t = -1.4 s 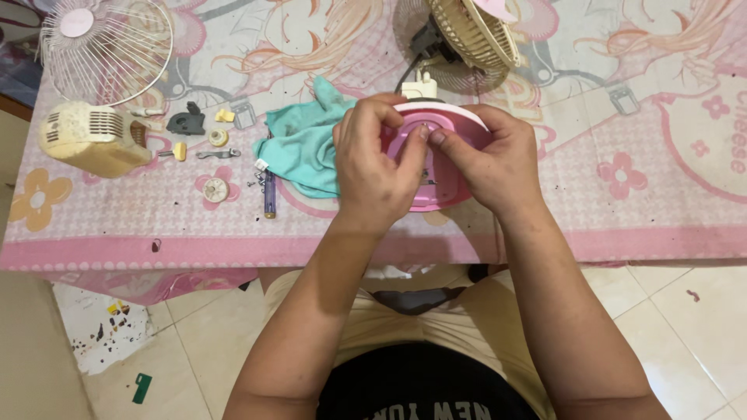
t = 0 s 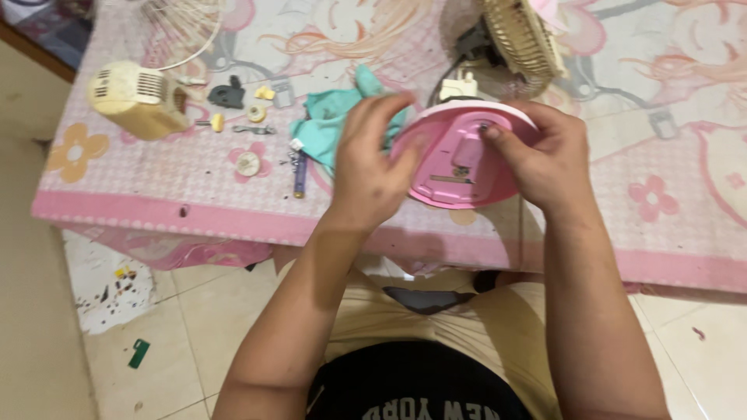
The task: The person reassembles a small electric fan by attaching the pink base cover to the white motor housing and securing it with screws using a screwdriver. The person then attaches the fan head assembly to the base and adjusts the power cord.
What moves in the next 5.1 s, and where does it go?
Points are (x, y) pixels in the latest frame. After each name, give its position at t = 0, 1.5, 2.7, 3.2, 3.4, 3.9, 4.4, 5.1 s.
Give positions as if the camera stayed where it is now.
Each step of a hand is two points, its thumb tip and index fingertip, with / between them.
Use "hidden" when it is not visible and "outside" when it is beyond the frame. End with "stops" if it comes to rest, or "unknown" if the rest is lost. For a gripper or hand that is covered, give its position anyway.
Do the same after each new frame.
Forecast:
small fan with round pink base: (462, 154) (462, 154) (454, 117) (456, 117) (456, 118) (453, 118) stops
blue-handled screwdriver: (300, 170) (441, 179) (430, 133) (433, 135) (434, 138) (446, 134) (443, 127) (448, 131)
small metal screw: (483, 127) (491, 127) (478, 83) (480, 86) (481, 87) (475, 83) (468, 88) (467, 85)
left hand: (421, 138)/(406, 102) (423, 207)/(416, 194) (414, 160)/(409, 149) (415, 163)/(410, 151) (417, 163)/(415, 148) (443, 159)/(432, 149) (446, 161)/(427, 121) (447, 179)/(431, 133)
right hand: (488, 130)/(492, 115) (486, 131)/(489, 113) (476, 87)/(479, 72) (475, 88)/(480, 71) (475, 90)/(480, 72) (470, 89)/(475, 72) (464, 94)/(471, 69) (465, 93)/(474, 69)

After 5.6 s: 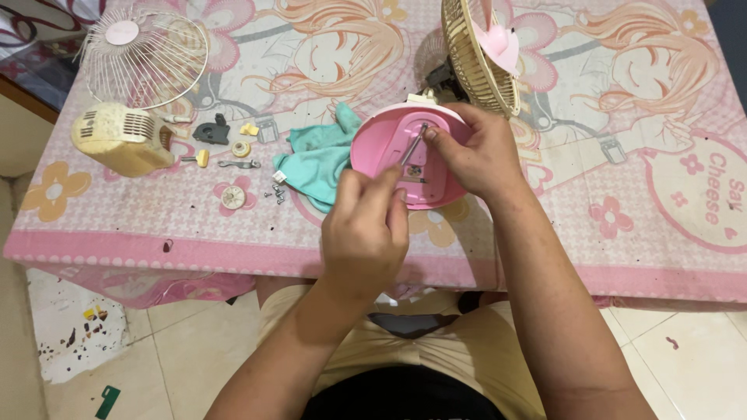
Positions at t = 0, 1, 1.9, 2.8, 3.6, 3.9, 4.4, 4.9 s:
blue-handled screwdriver: (404, 160) (398, 157) (387, 166) (387, 164) (385, 166) (389, 170) (388, 164) (396, 149)
left hand: (405, 195)/(395, 160) (390, 193)/(390, 159) (384, 185)/(378, 165) (378, 173)/(386, 160) (379, 183)/(392, 157) (393, 183)/(401, 149) (377, 176)/(394, 152) (382, 189)/(396, 152)

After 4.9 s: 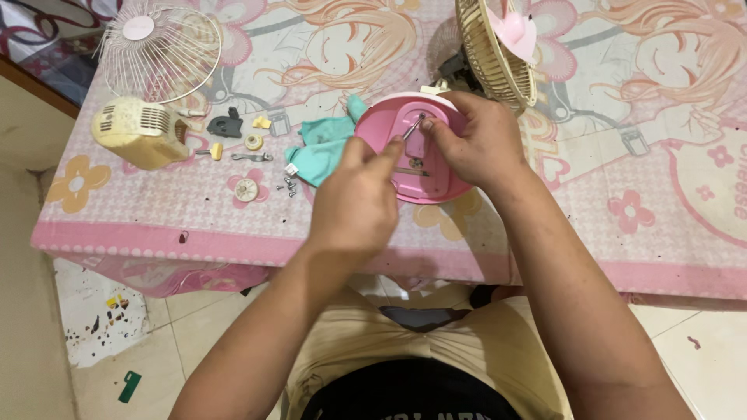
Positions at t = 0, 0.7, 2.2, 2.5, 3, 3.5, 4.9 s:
blue-handled screwdriver: (402, 139) (391, 162) (384, 162) (391, 156) (391, 151) (401, 145) (395, 151)
left hand: (388, 180)/(402, 142) (382, 170)/(399, 143) (380, 173)/(395, 147) (384, 175)/(397, 147) (385, 160)/(394, 138) (391, 174)/(395, 143) (393, 158)/(402, 128)

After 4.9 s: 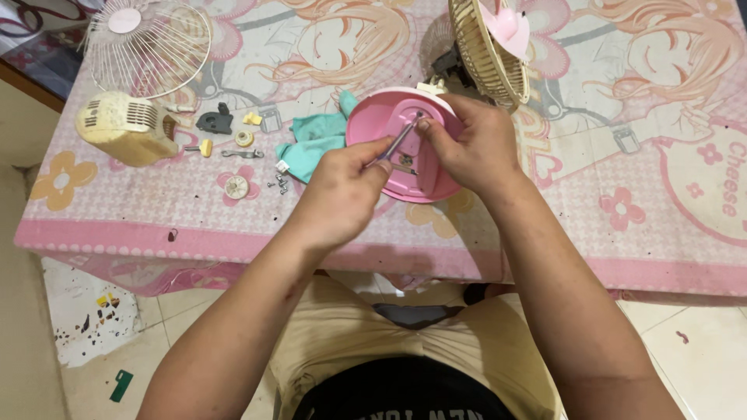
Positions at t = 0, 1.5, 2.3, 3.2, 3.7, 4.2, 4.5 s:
blue-handled screwdriver: (391, 148) (388, 151) (396, 148) (404, 138) (390, 150) (396, 144) (395, 146)
left hand: (389, 156)/(398, 126) (384, 161)/(401, 139) (394, 154)/(406, 137) (384, 176)/(397, 135) (382, 159)/(398, 153) (387, 156)/(402, 140) (392, 155)/(411, 131)

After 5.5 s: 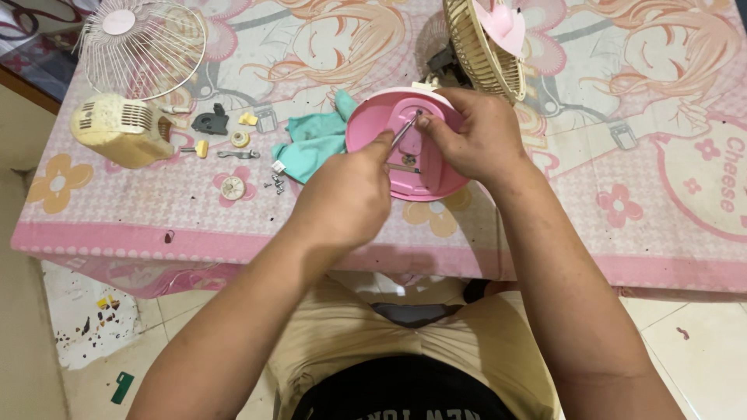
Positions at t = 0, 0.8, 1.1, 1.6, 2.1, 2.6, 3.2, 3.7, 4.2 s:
small fan with round pink base: (410, 144) (410, 144) (413, 143) (424, 143) (421, 142) (421, 141) (425, 141) (427, 144) (440, 121)
blue-handled screwdriver: (396, 140) (392, 142) (392, 146) (325, 192) (316, 202) stops
small metal screw: (419, 112) (419, 113) (422, 114) (444, 116) (442, 114) (442, 115) (443, 114) (445, 118) (460, 79)
left hand: (377, 169)/(389, 127) (384, 158)/(391, 142) (387, 161)/(392, 134) (335, 203)/(339, 185) (335, 211)/(329, 190) (273, 183)/(277, 171) (282, 182)/(280, 181) (279, 183)/(277, 181) (368, 185)/(369, 180)
right hand: (417, 120)/(427, 97) (419, 122)/(426, 102) (421, 123)/(430, 98) (444, 123)/(450, 107) (444, 124)/(447, 112) (437, 141)/(441, 108) (446, 134)/(452, 116) (448, 179)/(484, 111) (458, 132)/(468, 110)

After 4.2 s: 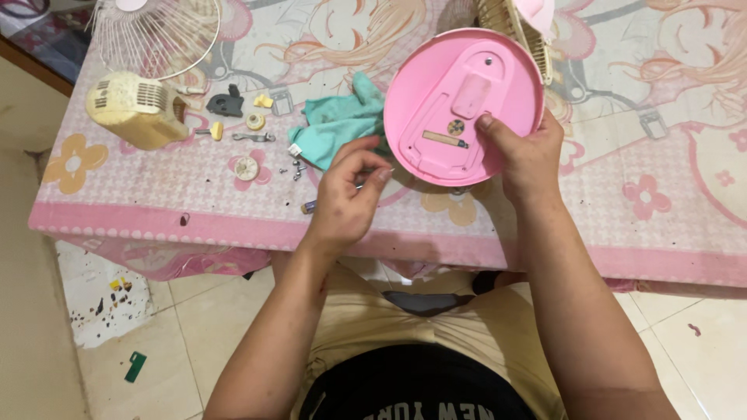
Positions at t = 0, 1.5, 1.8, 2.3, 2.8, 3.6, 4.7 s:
blue-handled screwdriver: (313, 207) (313, 207) (313, 207) (313, 207) (313, 207) (354, 177) (393, 176)
small metal screw: (488, 62) (479, 56) (470, 63) (467, 66) (478, 68) (479, 63) (471, 67)
small metal screw: (376, 174) (409, 148) (415, 156) stops
left hand: (385, 173)/(386, 169) (417, 150)/(416, 151) (418, 156)/(414, 157) (417, 158)/(408, 156) (420, 158)/(415, 153) (338, 198)/(336, 184) (378, 199)/(376, 188)
right hand: (482, 119)/(494, 96) (467, 148)/(469, 133) (462, 149)/(466, 135) (459, 153)/(463, 140) (466, 152)/(466, 131) (464, 151)/(469, 131) (460, 155)/(466, 138)

